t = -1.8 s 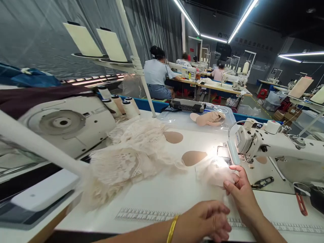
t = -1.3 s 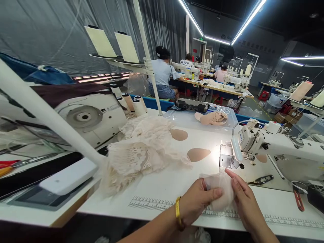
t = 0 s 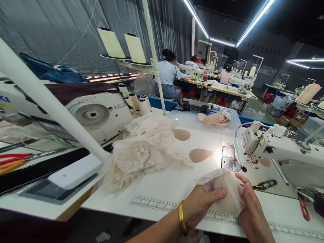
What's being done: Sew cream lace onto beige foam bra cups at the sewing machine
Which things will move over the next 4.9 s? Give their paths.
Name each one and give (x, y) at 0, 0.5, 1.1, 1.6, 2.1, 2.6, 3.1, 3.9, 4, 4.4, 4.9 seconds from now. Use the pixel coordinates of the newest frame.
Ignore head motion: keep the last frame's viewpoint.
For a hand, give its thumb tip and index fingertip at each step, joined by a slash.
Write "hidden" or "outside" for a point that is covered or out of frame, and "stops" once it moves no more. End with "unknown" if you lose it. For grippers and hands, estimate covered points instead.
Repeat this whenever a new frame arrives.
cream lace bra cup with beige pad: (226, 191) (223, 186) (224, 179) (233, 198) (235, 196) (235, 194) (232, 183) (232, 175) (232, 176) (228, 173) (232, 174)
left hand: (229, 191)/(232, 179) (218, 168)/(220, 168) (229, 174)/(233, 172) (224, 187)/(224, 193) (224, 184)/(229, 191) (225, 183)/(228, 189) (223, 172)/(221, 175) (220, 167)/(224, 170) (220, 167)/(224, 170) (221, 173)/(226, 171) (220, 186)/(224, 176)
right hand: (241, 185)/(235, 175) (234, 187)/(237, 174) (234, 195)/(239, 173) (240, 176)/(230, 178) (242, 175)/(235, 175) (243, 175)/(237, 176) (244, 176)/(237, 177) (246, 168)/(240, 166) (246, 168)/(240, 166) (238, 179)/(235, 171) (248, 173)/(240, 174)

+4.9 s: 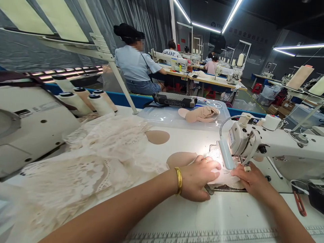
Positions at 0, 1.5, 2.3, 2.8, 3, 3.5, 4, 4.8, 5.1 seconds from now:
cream lace bra cup with beige pad: (224, 175) (224, 173) (224, 172) (219, 163) (218, 162) (218, 152) stops
cream lace piece: hidden hidden hidden hidden hidden hidden (162, 176) (196, 196) (203, 185)
left hand: (209, 196)/(212, 183) (209, 170)/(222, 170) (210, 169)/(218, 171) (215, 178)/(212, 183) (217, 179)/(213, 182) (219, 168)/(217, 170) (157, 183)/(173, 169) (192, 183)/(187, 190) (199, 190)/(192, 191)
right hand: (241, 175)/(232, 176) (238, 168)/(234, 168) (238, 168)/(234, 167) (232, 180)/(227, 184) (232, 180)/(226, 183) (231, 173)/(226, 172) (244, 177)/(241, 174) (213, 182)/(210, 183) (219, 189)/(215, 191)

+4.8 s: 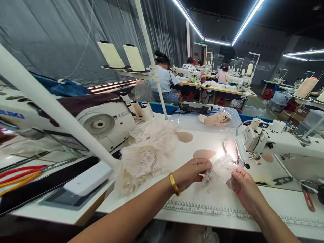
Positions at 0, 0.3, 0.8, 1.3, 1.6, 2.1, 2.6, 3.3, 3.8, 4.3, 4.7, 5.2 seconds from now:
cream lace piece: (218, 177) (223, 169) (221, 193) (224, 190) (224, 189) (223, 189) (224, 188) (222, 205) (214, 162) (215, 158) stops
beige teardrop foam pad: (184, 136) (184, 136) (184, 136) hidden hidden hidden (205, 143) (224, 195) (218, 168) (232, 169) (235, 171) (235, 170)
left hand: (216, 166)/(211, 173) (222, 169)/(216, 172) (215, 175)/(212, 164) (192, 146)/(196, 137) (193, 142)/(190, 139) (192, 141)/(190, 142) (198, 141)/(198, 140) (227, 197)/(225, 189) (214, 173)/(207, 166) (228, 173)/(224, 176) (229, 171)/(226, 176) (232, 171)/(229, 176)
right hand: (230, 169)/(226, 171) (235, 174)/(232, 175) (233, 177)/(233, 177) (232, 168)/(234, 176) (232, 168)/(233, 175) (232, 167)/(234, 175) (234, 166)/(232, 174) (237, 181)/(237, 187) (234, 176)/(226, 178) (242, 174)/(233, 174) (246, 174)/(239, 177) (246, 176)/(239, 178)

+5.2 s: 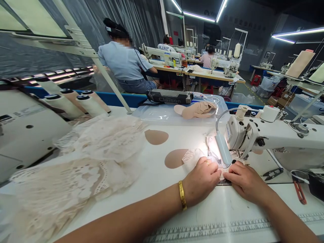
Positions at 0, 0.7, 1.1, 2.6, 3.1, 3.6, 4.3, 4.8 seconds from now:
cream lace piece: (195, 160) (199, 158) (201, 152) hidden hidden (211, 207) (209, 201) (209, 201)
beige teardrop foam pad: (221, 173) (222, 173) (222, 173) hidden hidden (214, 195) stops
left hand: (218, 174)/(214, 181) (219, 172)/(218, 171) (221, 167)/(218, 168) unknown
right hand: (234, 177)/(226, 181) (231, 174)/(222, 170) (232, 172)/(223, 167) unknown

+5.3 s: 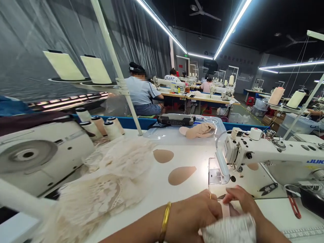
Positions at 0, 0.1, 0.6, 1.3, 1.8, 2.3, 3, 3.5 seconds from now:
cream lace piece: (229, 229) (218, 222) (224, 216) (226, 209) (226, 199) (222, 195) (226, 187) (226, 185)
beige teardrop foam pad: (225, 211) (221, 191) (223, 192) (226, 189) (225, 186) (223, 181) (220, 174) (219, 173)
left hand: (215, 240)/(214, 241) (208, 215)/(209, 222) (212, 208)/(209, 211) (217, 205)/(215, 209) (213, 194)/(211, 196) (209, 187)/(209, 192) (213, 181)/(213, 190) (217, 181)/(216, 189)
right hand: (226, 205)/(225, 191) (226, 191)/(223, 200) (233, 187)/(224, 192) (235, 186)/(225, 186) (235, 186)/(226, 187) (231, 195)/(229, 203) (237, 184)/(231, 183) (237, 180)/(232, 181)

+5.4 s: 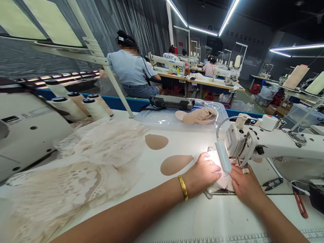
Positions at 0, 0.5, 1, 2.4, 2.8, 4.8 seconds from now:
cream lace piece: (222, 175) (224, 175) (224, 175) (215, 151) (214, 151) (197, 192)
beige teardrop foam pad: (224, 179) (225, 179) (225, 179) (215, 153) (215, 153) hidden
right hand: (236, 178)/(224, 168) (238, 173)/(232, 171) (238, 173)/(233, 171) (233, 179)/(224, 176) (233, 179)/(225, 178) (209, 199)/(200, 198)

